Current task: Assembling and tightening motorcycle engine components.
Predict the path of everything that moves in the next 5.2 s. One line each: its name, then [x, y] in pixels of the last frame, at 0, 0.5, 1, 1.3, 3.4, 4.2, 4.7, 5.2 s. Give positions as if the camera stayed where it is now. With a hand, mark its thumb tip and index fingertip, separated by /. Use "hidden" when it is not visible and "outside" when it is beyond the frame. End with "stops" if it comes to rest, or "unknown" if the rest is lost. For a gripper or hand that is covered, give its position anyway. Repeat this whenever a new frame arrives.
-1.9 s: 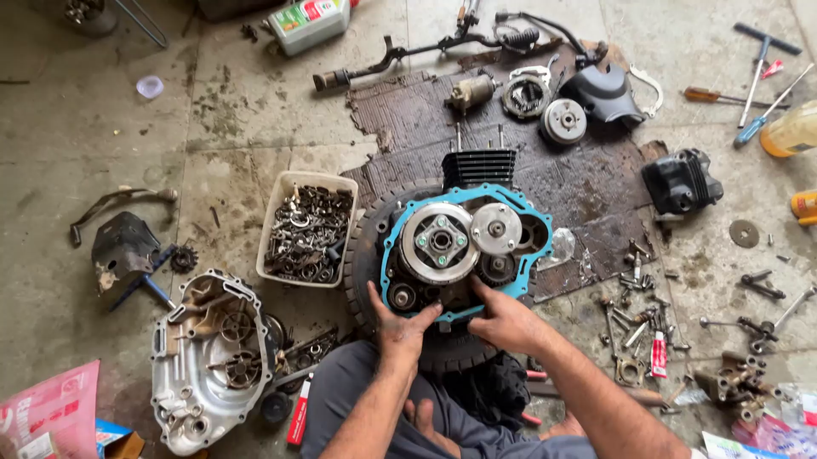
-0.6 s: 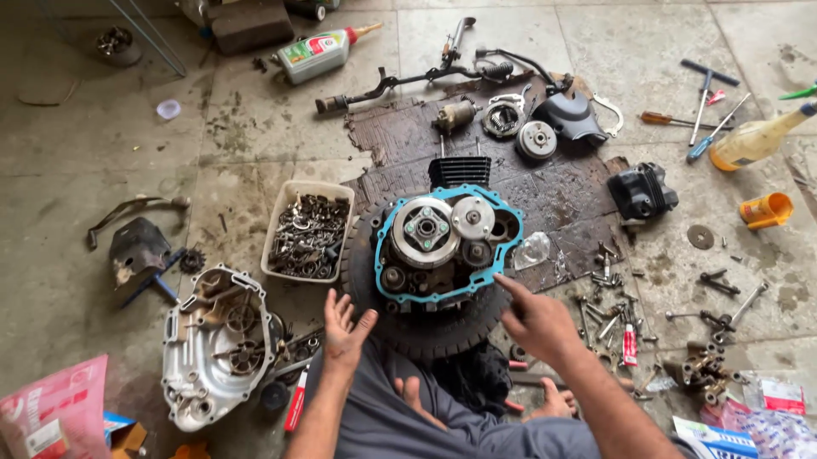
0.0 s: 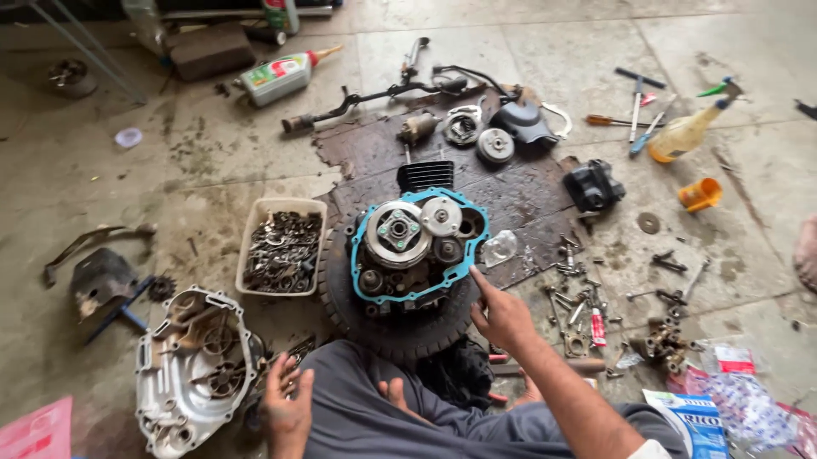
black Honda clutch cover: [193, 372] [193, 372] [193, 372] [193, 372] hidden hidden [555, 196] [464, 183]
left hand: [309, 373]/[283, 355] [388, 302]/[351, 274] [316, 314]/[307, 298] [363, 242]/[362, 232] unknown
right hand: [475, 307]/[474, 264] [479, 285]/[486, 254] [508, 302]/[512, 280] [532, 308]/[536, 285] unknown

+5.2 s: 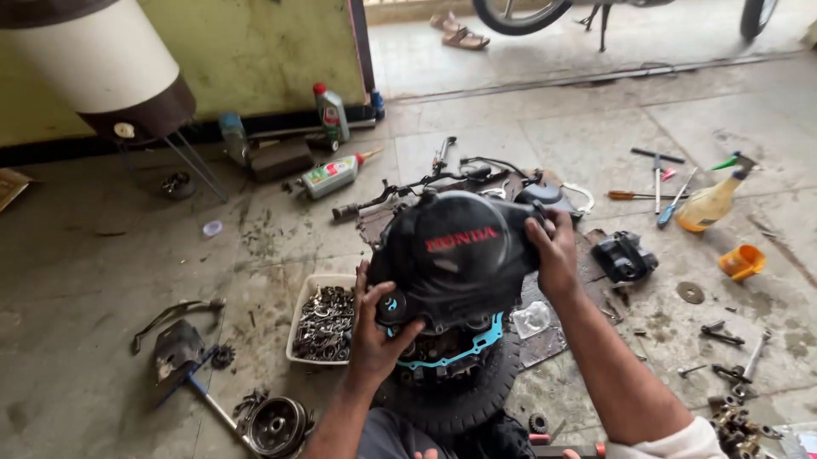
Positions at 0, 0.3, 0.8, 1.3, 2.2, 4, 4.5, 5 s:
black Honda clutch cover: [454, 260] [445, 280] [445, 293] [442, 291] [435, 299] [431, 304] [423, 295] [432, 311]
left hand: [423, 325]/[391, 285] [424, 343]/[391, 311] [431, 351]/[398, 324] [422, 345]/[399, 325] [414, 337]/[393, 330] [406, 347]/[368, 305] [426, 296]/[379, 245] [428, 305]/[382, 254]
right hand: [532, 222]/[535, 212] [505, 236]/[512, 230] [501, 254]/[506, 247] [498, 258]/[504, 253] [490, 263]/[495, 259] [604, 443]/[621, 406] unknown

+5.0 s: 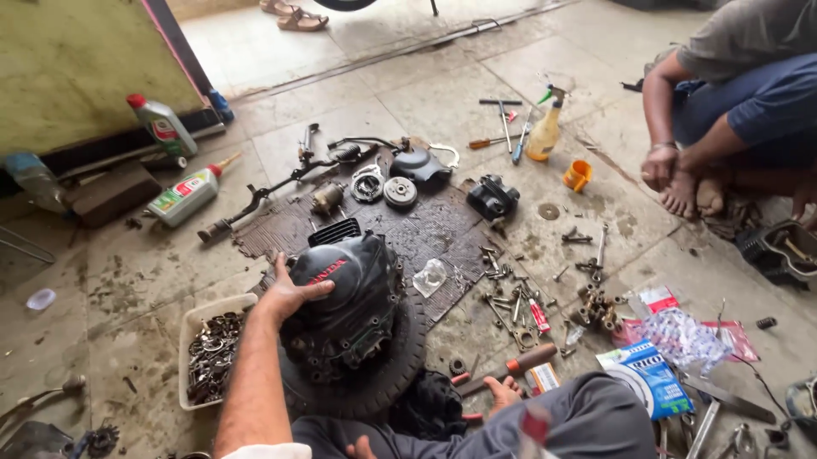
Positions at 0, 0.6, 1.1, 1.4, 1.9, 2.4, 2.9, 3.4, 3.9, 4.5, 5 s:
red-headed mallet with metal handle: hidden [391, 263] [393, 265] [391, 242] [386, 258] [365, 254] [359, 264] [367, 263] [380, 278] [380, 284] [380, 271]
left hand: [331, 286]/[272, 252] [328, 286]/[266, 263] [330, 287]/[269, 265] [331, 289]/[271, 268] [330, 287]/[270, 267] [325, 287]/[270, 266] [326, 291]/[270, 270] [323, 292]/[269, 275] [318, 293]/[266, 276] [316, 293]/[271, 275] [296, 298]/[286, 283]

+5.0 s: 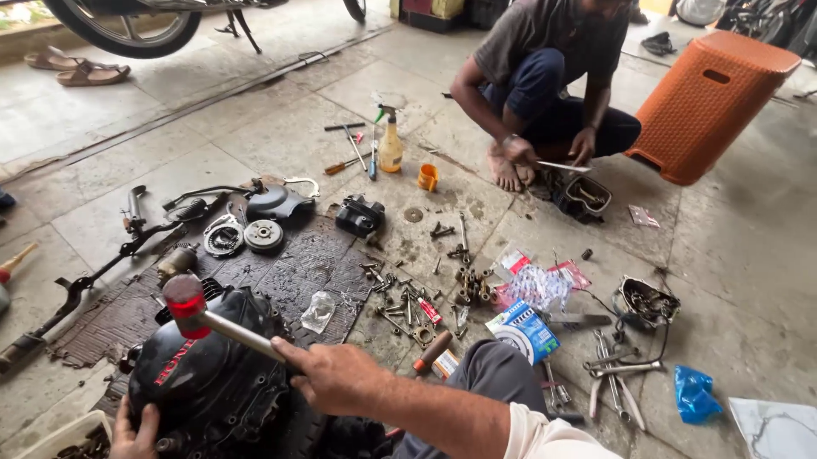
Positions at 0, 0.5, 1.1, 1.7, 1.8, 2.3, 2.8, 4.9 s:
black Honda clutch cover: [204, 371] [206, 378] [205, 386] [206, 369] [210, 366] [211, 342] stops
red-headed mallet with metal handle: [241, 334] [243, 342] [220, 358] [234, 358] [269, 354] [504, 284] hidden hidden
left hand: [156, 401]/[140, 389] [154, 428]/[135, 409] [161, 431]/[142, 420] [164, 422]/[139, 413] [164, 421]/[138, 413] outside [431, 425]/[422, 430] outside
right hand: [294, 390]/[278, 341] [292, 393]/[275, 347] [281, 401]/[258, 357] [292, 399]/[270, 353] [315, 398]/[299, 352] [464, 391]/[459, 356] [433, 405]/[423, 370] [356, 329]/[359, 329]

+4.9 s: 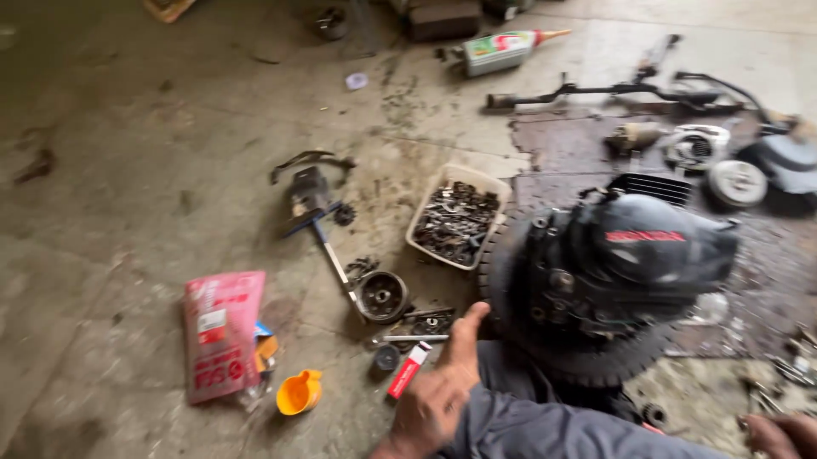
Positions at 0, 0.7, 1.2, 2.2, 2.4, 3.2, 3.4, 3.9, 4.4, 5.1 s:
black Honda clutch cover: [634, 259] [634, 259] [605, 225] [603, 247] [603, 248] [602, 252] [602, 250] [601, 247] [608, 247] [616, 249]
steel cover bolt: hidden hidden hidden hidden [773, 340] [678, 302] [673, 299] hidden hidden hidden
left hand: [467, 392]/[466, 369] [522, 332]/[521, 317] [574, 271]/[538, 226] [568, 289]/[530, 246] [567, 292]/[530, 251] [567, 296]/[529, 253] [567, 295]/[529, 252] [566, 294]/[531, 251] [570, 292]/[536, 249] [579, 294]/[541, 251]
right hand: [724, 411]/[723, 412] [532, 378]/[546, 381] [589, 374]/[593, 374] [757, 404]/[759, 405] [772, 353]/[770, 343] [685, 308]/[690, 302] [678, 307]/[684, 303] [714, 318]/[726, 310] [762, 423]/[761, 415] [716, 338]/[719, 322]

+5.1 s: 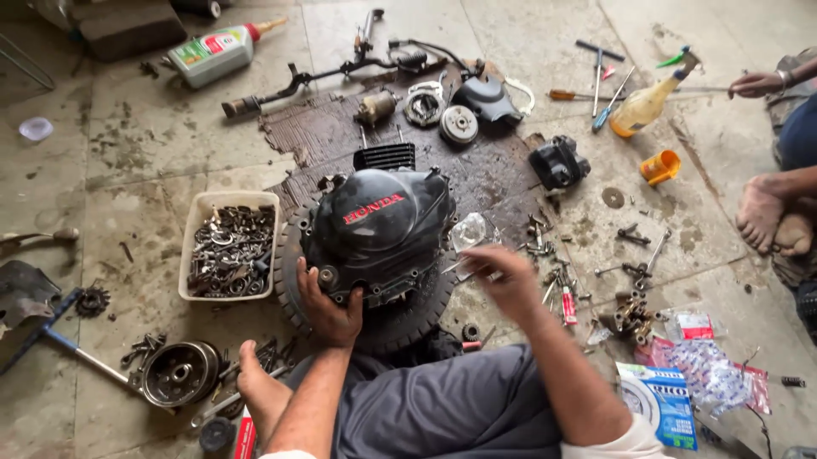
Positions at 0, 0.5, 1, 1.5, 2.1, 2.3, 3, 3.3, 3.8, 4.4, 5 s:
black Honda clutch cover: [377, 231] [376, 233] [366, 228] [367, 221] [362, 227] [365, 228] [373, 226] [379, 220] [371, 215] [359, 217] [359, 217]
steel cover bolt: [452, 266] [410, 277] hidden hidden hidden hidden hidden hidden hidden hidden hidden
steel cover bolt: hidden hidden hidden hidden [556, 291] [553, 274] [376, 278] hidden hidden hidden hidden
left hand: [362, 288]/[311, 267] [360, 290]/[311, 268] [355, 286]/[305, 262] [354, 282]/[303, 259] [346, 289]/[293, 266] [347, 287]/[297, 266] [358, 286]/[312, 265] [363, 287]/[318, 262] [378, 283]/[359, 274] [364, 283]/[347, 277] [369, 282]/[351, 279]
right hand: [469, 269]/[466, 256] [413, 278]/[415, 272] [569, 264]/[568, 255] [566, 307]/[567, 303] [550, 296]/[551, 296] [552, 281]/[551, 275] [380, 281]/[378, 270] [384, 296]/[379, 273] [597, 285]/[602, 280] [570, 288]/[577, 286] [573, 280]/[577, 276]

